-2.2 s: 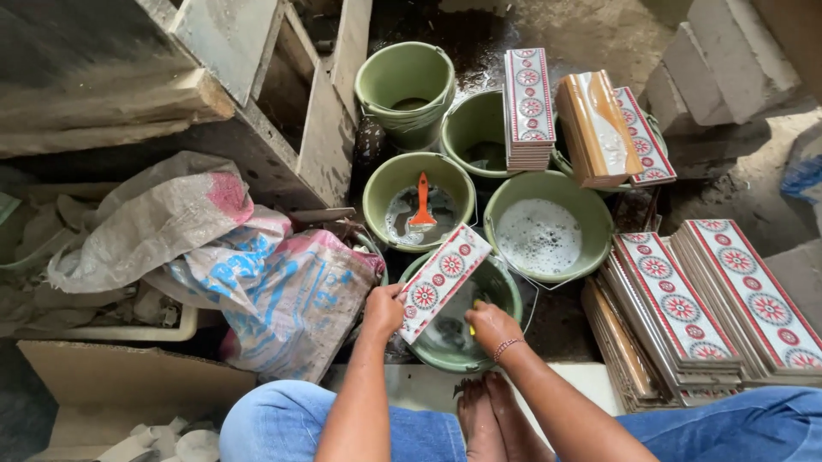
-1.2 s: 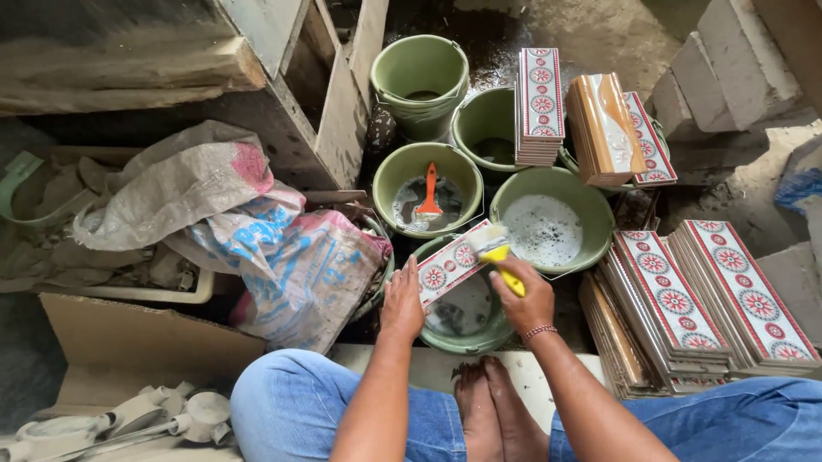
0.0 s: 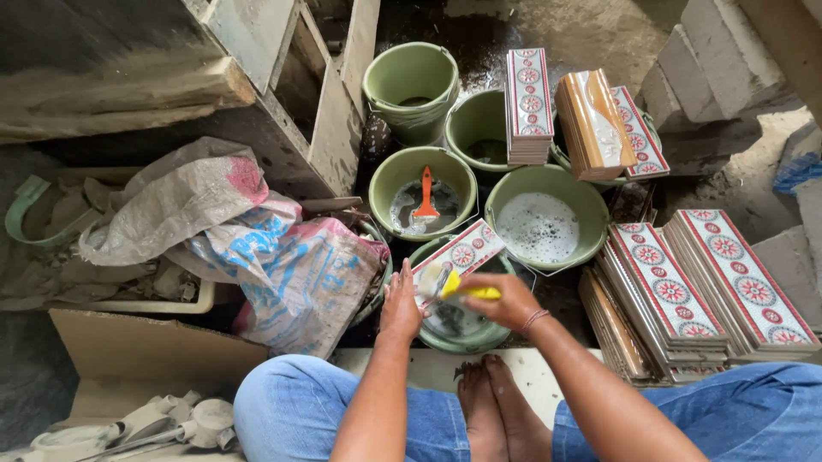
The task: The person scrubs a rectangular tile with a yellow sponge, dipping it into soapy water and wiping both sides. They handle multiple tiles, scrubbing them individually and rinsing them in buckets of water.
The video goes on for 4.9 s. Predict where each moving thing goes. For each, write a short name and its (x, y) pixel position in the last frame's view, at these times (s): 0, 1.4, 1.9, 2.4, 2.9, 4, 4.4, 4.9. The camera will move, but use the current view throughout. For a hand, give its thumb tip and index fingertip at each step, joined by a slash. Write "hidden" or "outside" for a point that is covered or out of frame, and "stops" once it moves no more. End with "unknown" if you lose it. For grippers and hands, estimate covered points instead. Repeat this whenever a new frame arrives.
yellow-handled paintbrush: (457, 286) (462, 294) (471, 294) (477, 283) (459, 302) (481, 290) (496, 274) (514, 239)
left hand: (425, 317)/(402, 263) (426, 314)/(412, 271) (426, 315)/(412, 271) (426, 315)/(412, 272) (426, 313)/(413, 271) (428, 313)/(414, 271) (427, 313)/(413, 272) (434, 280)/(424, 269)
right hand: (464, 296)/(460, 279) (461, 316)/(456, 306) (477, 311)/(466, 296) (475, 302)/(468, 290) (467, 323)/(456, 312) (486, 310)/(478, 300) (492, 299)/(484, 290) (510, 253)/(510, 243)

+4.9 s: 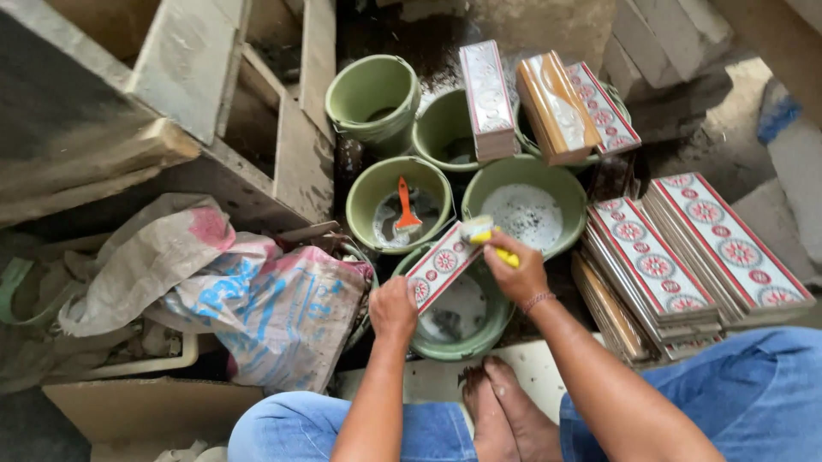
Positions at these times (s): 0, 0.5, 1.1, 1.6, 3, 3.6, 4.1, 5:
yellow-handled paintbrush: (487, 240) (496, 224) (509, 215) (486, 254) (443, 280) (455, 289) (479, 288) hidden
left hand: (419, 293)/(408, 283) (441, 269)/(418, 248) (427, 280)/(420, 280) (432, 294)/(444, 306) (418, 317)/(415, 293) (408, 325)/(415, 293) (408, 325)/(413, 293) (415, 322)/(417, 292)
right hand: (485, 255)/(483, 244) (498, 236)/(498, 226) (512, 222)/(513, 211) (483, 264)/(481, 251) (451, 299)/(445, 290) (463, 304)/(456, 296) (487, 304)/(480, 295) (449, 327)/(451, 321)

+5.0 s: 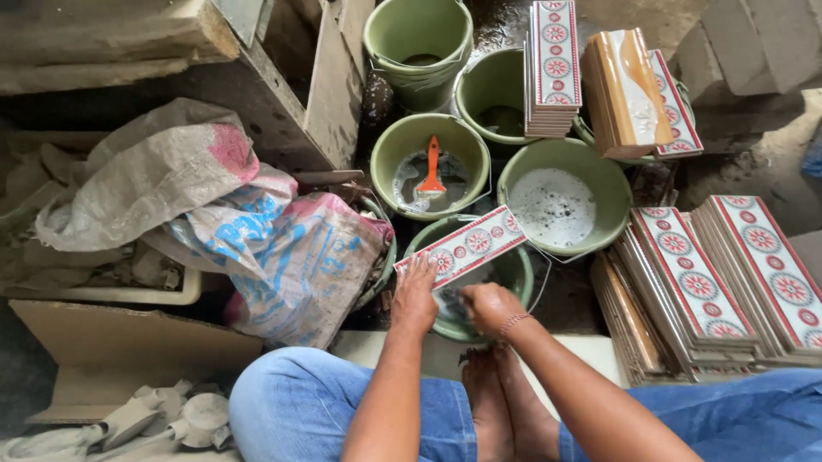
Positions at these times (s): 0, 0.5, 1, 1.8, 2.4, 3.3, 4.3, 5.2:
grey soapy scrubbing pad: (452, 303) (448, 312) (488, 228) (499, 222) (461, 235) (483, 227) (483, 217) (467, 245)
right hand: (462, 305)/(463, 299) (459, 320)/(460, 315) (475, 255)/(479, 228) (472, 247)/(477, 222) (443, 255)/(451, 227) (462, 255)/(461, 225) (461, 240)/(471, 213) (450, 265)/(453, 236)

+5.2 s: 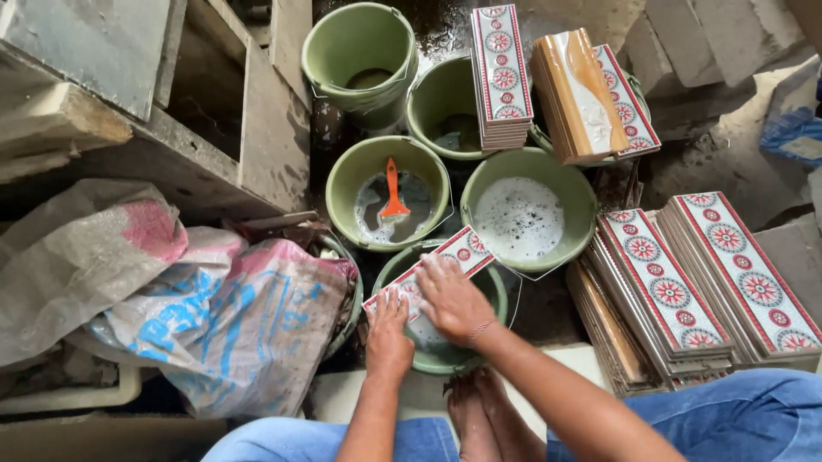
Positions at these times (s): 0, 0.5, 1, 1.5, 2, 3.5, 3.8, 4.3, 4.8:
grey soapy scrubbing pad: (434, 271) (458, 241) (466, 221) (437, 241) (423, 259) (417, 276) (430, 251) (422, 265) (418, 269)
left hand: (398, 331)/(406, 294) (399, 331)/(407, 293) (400, 330)/(407, 294) (401, 327)/(408, 294) (403, 327)/(408, 293) (406, 322)/(409, 291) (410, 319)/(407, 290) stops
right hand: (420, 293)/(420, 261) (433, 272)/(437, 240) (438, 258)/(445, 223) (420, 258)/(421, 229) (409, 287)/(410, 253) (419, 304)/(408, 280) (425, 282)/(418, 256) (420, 290)/(412, 267) (416, 296)/(407, 272)

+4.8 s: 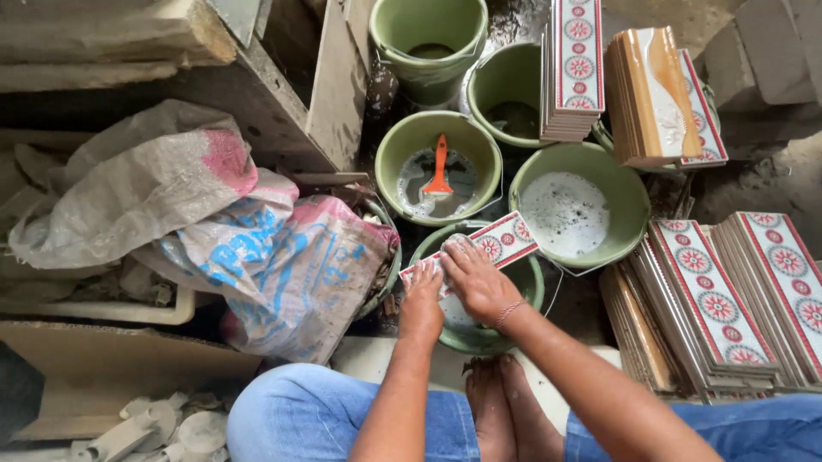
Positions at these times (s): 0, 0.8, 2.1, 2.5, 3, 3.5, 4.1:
grey soapy scrubbing pad: (456, 252) (456, 264) (480, 250) (486, 229) (460, 254) (451, 265) (471, 240)
left hand: (439, 298)/(441, 271) (439, 300)/(440, 272) (436, 299)/(442, 271) (433, 299)/(441, 272) (436, 298)/(441, 271) (439, 296)/(440, 276) (439, 300)/(419, 252)
right hand: (450, 278)/(443, 253) (458, 288)/(447, 262) (471, 276)/(467, 251) (472, 258)/(475, 233) (450, 282)/(447, 257) (460, 287)/(447, 263) (461, 273)/(451, 249)

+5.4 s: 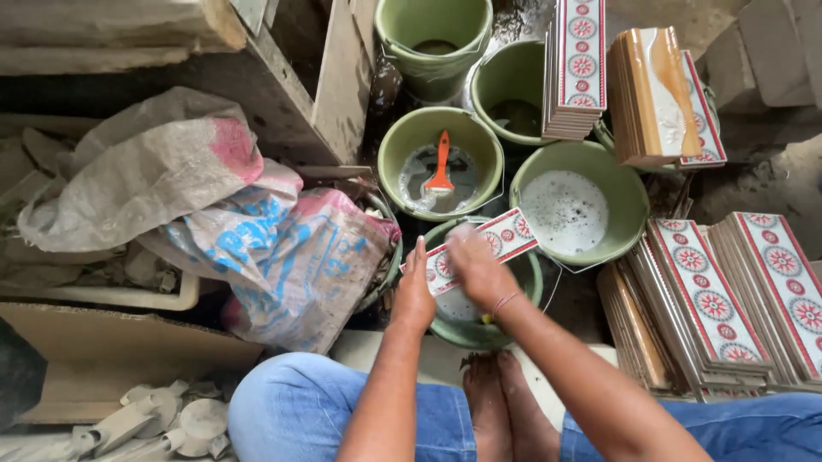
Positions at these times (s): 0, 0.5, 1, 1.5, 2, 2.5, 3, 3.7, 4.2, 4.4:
grey soapy scrubbing pad: (462, 239) (447, 265) (466, 262) (504, 233) (575, 211) (573, 204) (506, 228) (460, 264) (475, 254) (499, 227)
left hand: (417, 298)/(419, 243) (418, 298)/(420, 245) (422, 299)/(421, 246) (427, 302)/(423, 247) (470, 254)/(457, 239) (469, 270)/(447, 263) (470, 284)/(472, 293) (442, 295)/(434, 274) stops
right hand: (458, 262)/(450, 241) (444, 282)/(435, 260) (466, 280)/(450, 261) (490, 254)/(484, 232) (595, 209)/(593, 195) (594, 197)/(589, 188) (490, 245)/(489, 227) (463, 287)/(451, 266) (469, 276)/(460, 257) (477, 249)/(475, 228)

